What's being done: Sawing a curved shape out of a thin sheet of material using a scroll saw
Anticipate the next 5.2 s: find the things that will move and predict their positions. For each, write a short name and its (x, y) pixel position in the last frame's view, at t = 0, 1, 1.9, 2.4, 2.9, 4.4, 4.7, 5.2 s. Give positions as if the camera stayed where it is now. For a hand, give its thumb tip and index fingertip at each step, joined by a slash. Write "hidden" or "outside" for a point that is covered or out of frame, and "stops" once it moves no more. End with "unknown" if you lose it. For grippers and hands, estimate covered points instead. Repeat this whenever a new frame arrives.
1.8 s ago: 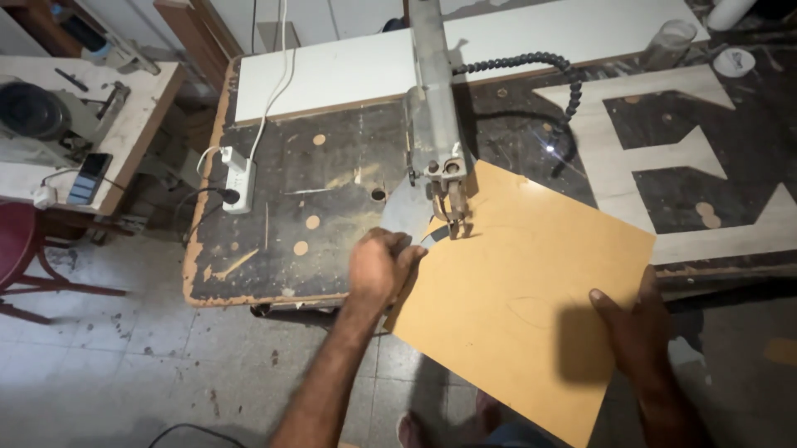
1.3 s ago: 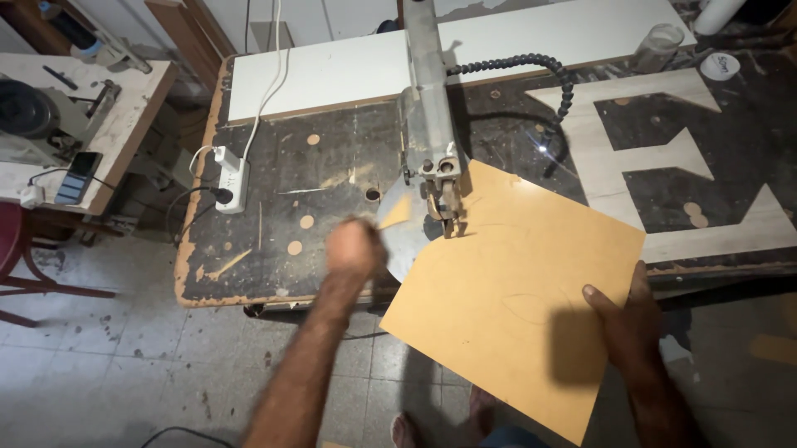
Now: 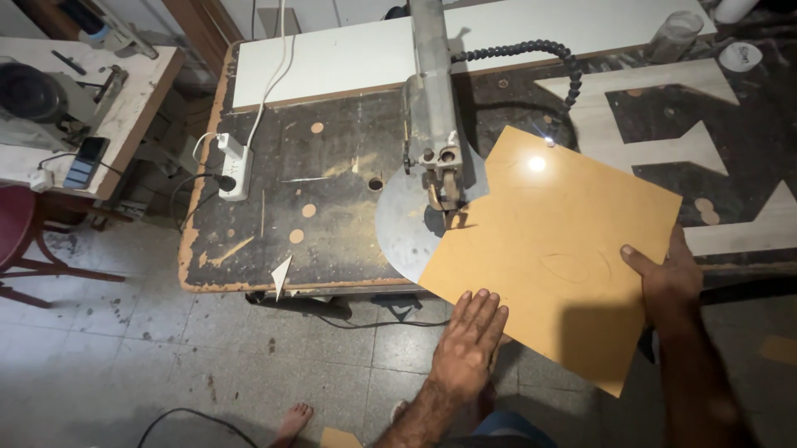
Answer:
large yellow-orange sheet: (554, 254) (556, 223) (555, 223) (555, 226) (556, 228) (557, 222) (558, 222) (555, 210)
left hand: (505, 331)/(507, 309) (505, 313)/(523, 288) (506, 311)/(519, 289) (513, 307)/(517, 293) (511, 309)/(515, 293) (514, 306)/(520, 288) (504, 314)/(520, 289) (519, 301)/(528, 282)
right hand: (627, 249)/(650, 214) (620, 206)/(634, 177) (621, 211)/(636, 179) (625, 218)/(641, 188) (623, 217)/(643, 187) (621, 212)/(639, 180) (623, 212)/(642, 178) (617, 192)/(626, 161)

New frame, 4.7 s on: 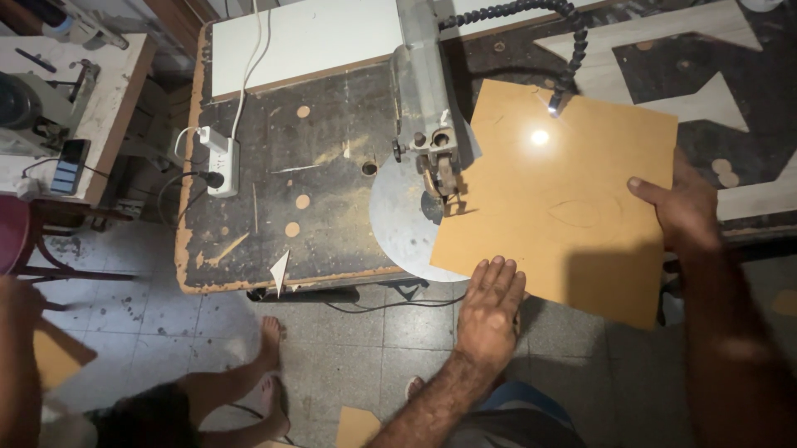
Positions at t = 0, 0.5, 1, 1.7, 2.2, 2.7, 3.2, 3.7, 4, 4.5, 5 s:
large yellow-orange sheet: (562, 200) (557, 188) (559, 188) (557, 184) (556, 184) (559, 187) (563, 191) (560, 194) (561, 196) (560, 199) (561, 205)
left hand: (508, 301)/(523, 275) (523, 288)/(531, 268) (529, 288)/(534, 269) (519, 295)/(532, 264) (514, 297)/(532, 266) (516, 296)/(528, 267) (567, 294)/(565, 322) (562, 274)/(580, 297) (561, 276)/(580, 299) (553, 283)/(570, 304) (547, 283)/(568, 313)
right hand: (631, 185)/(652, 146) (625, 163)/(633, 128) (625, 164)/(636, 125) (623, 160)/(632, 122) (624, 160)/(634, 124) (625, 168)/(641, 126) (627, 171)/(647, 136) (630, 172)/(645, 137) (631, 177)/(649, 144) (632, 185)/(654, 149) (632, 194)/(654, 159)

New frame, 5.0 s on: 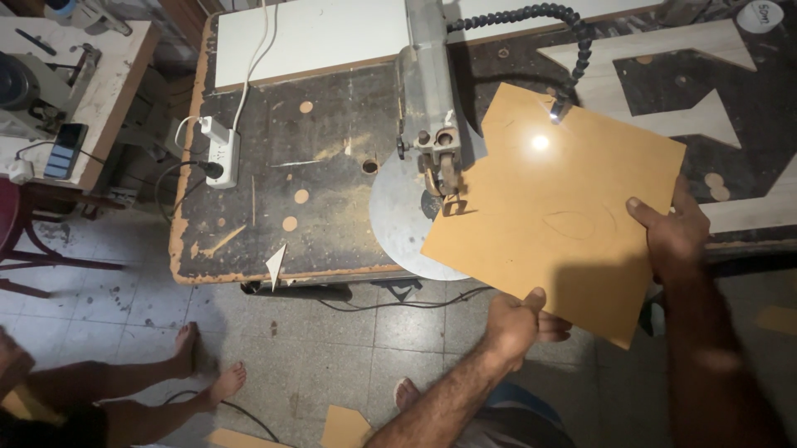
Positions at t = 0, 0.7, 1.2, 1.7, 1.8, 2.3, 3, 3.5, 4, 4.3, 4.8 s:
left hand: (542, 287)/(562, 317) (542, 286)/(558, 315) (543, 284)/(563, 315) (540, 284)/(559, 315) (540, 284)/(556, 315) (536, 289)/(552, 322) (528, 291)/(538, 327) (523, 292)/(531, 323) stops
right hand: (629, 202)/(651, 170) (629, 201)/(650, 169) (629, 200)/(658, 165) (629, 200)/(652, 170) (630, 202)/(652, 170) (633, 209)/(657, 176) (635, 222)/(657, 184) (634, 227)/(663, 192) (634, 217)/(654, 183) (634, 216)/(657, 183) (634, 222)/(660, 189)

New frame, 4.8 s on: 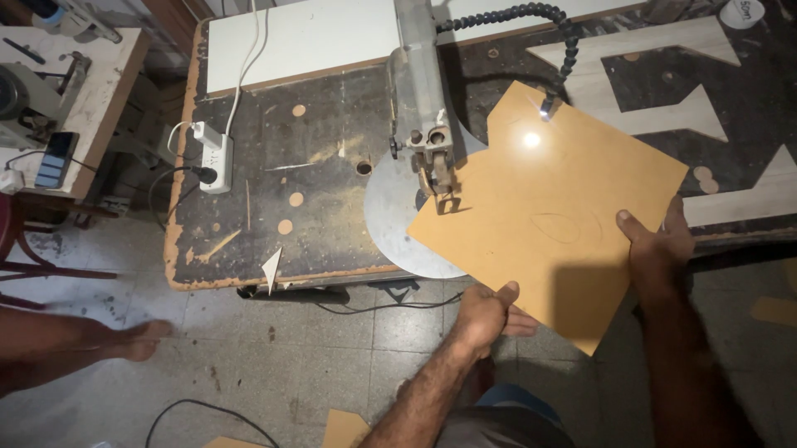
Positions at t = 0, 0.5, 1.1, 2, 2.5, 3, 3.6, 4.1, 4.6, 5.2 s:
large yellow-orange sheet: (552, 215) (550, 218) (551, 227) (548, 233) (545, 238) (542, 240) (540, 240) (536, 244) (532, 246) (530, 249)
left hand: (517, 283)/(525, 318) (512, 283)/(519, 315) (503, 288)/(512, 314) (488, 288)/(498, 314) (484, 290)/(488, 319) (509, 328)/(520, 340) (500, 327)/(508, 348) (490, 326)/(500, 344) (480, 325)/(484, 351) (470, 324)/(473, 349)
right hand: (623, 215)/(648, 182) (623, 223)/(645, 199) (621, 240)/(654, 216) (634, 232)/(686, 199) (632, 230)/(656, 189) (629, 232)/(656, 197) (629, 240)/(658, 204) (628, 249)/(663, 213) (629, 257)/(663, 223) (624, 272)/(660, 233)

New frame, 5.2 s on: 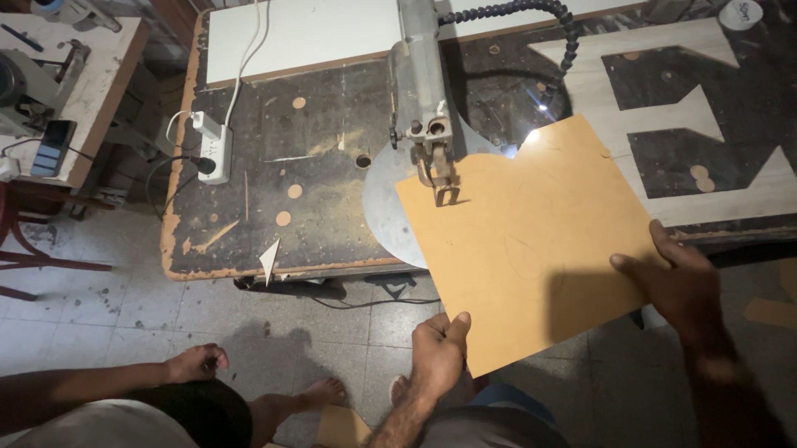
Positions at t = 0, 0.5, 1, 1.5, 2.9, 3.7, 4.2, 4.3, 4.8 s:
large yellow-orange sheet: (526, 241) (523, 241) (528, 251) (526, 247) (518, 250) (514, 255) (511, 259) (510, 258) (503, 262)
left hand: (465, 315)/(468, 340) (453, 310)/(447, 341) (448, 304)/(433, 335) (443, 306)/(435, 335) (468, 364)/(427, 299) (448, 359)/(413, 289) (434, 354)/(408, 283) (435, 354)/(408, 282) (424, 350)/(400, 277)
right hand: (618, 265)/(654, 228) (613, 266)/(651, 235) (615, 267)/(656, 242) (616, 276)/(645, 236) (603, 282)/(629, 240) (593, 293)/(626, 252) (589, 301)/(623, 264) (587, 300)/(623, 265) (578, 307)/(620, 265)

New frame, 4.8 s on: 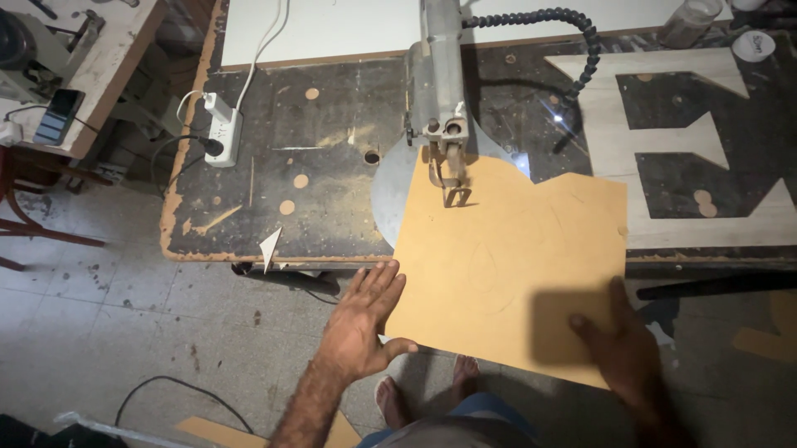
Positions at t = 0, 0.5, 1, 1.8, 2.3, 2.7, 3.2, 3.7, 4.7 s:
large yellow-orange sheet: (506, 266) (494, 270) (498, 272) (498, 271) (495, 271) (492, 272) (485, 273) (479, 271) (472, 268)
left hand: (421, 347)/(402, 273) (400, 338)/(393, 265) (391, 326)/(393, 267) (414, 335)/(398, 262) (412, 331)/(396, 259) (406, 327)/(394, 254) (394, 318)/(387, 246) (387, 311)/(384, 241) (373, 300)/(379, 228)
right hand: (575, 317)/(619, 280) (559, 332)/(605, 293) (547, 341)/(593, 300) (547, 334)/(594, 298) (543, 334)/(593, 298) (536, 334)/(590, 301) (524, 338)/(580, 307) (515, 340)/(573, 308) (497, 342)/(555, 311)

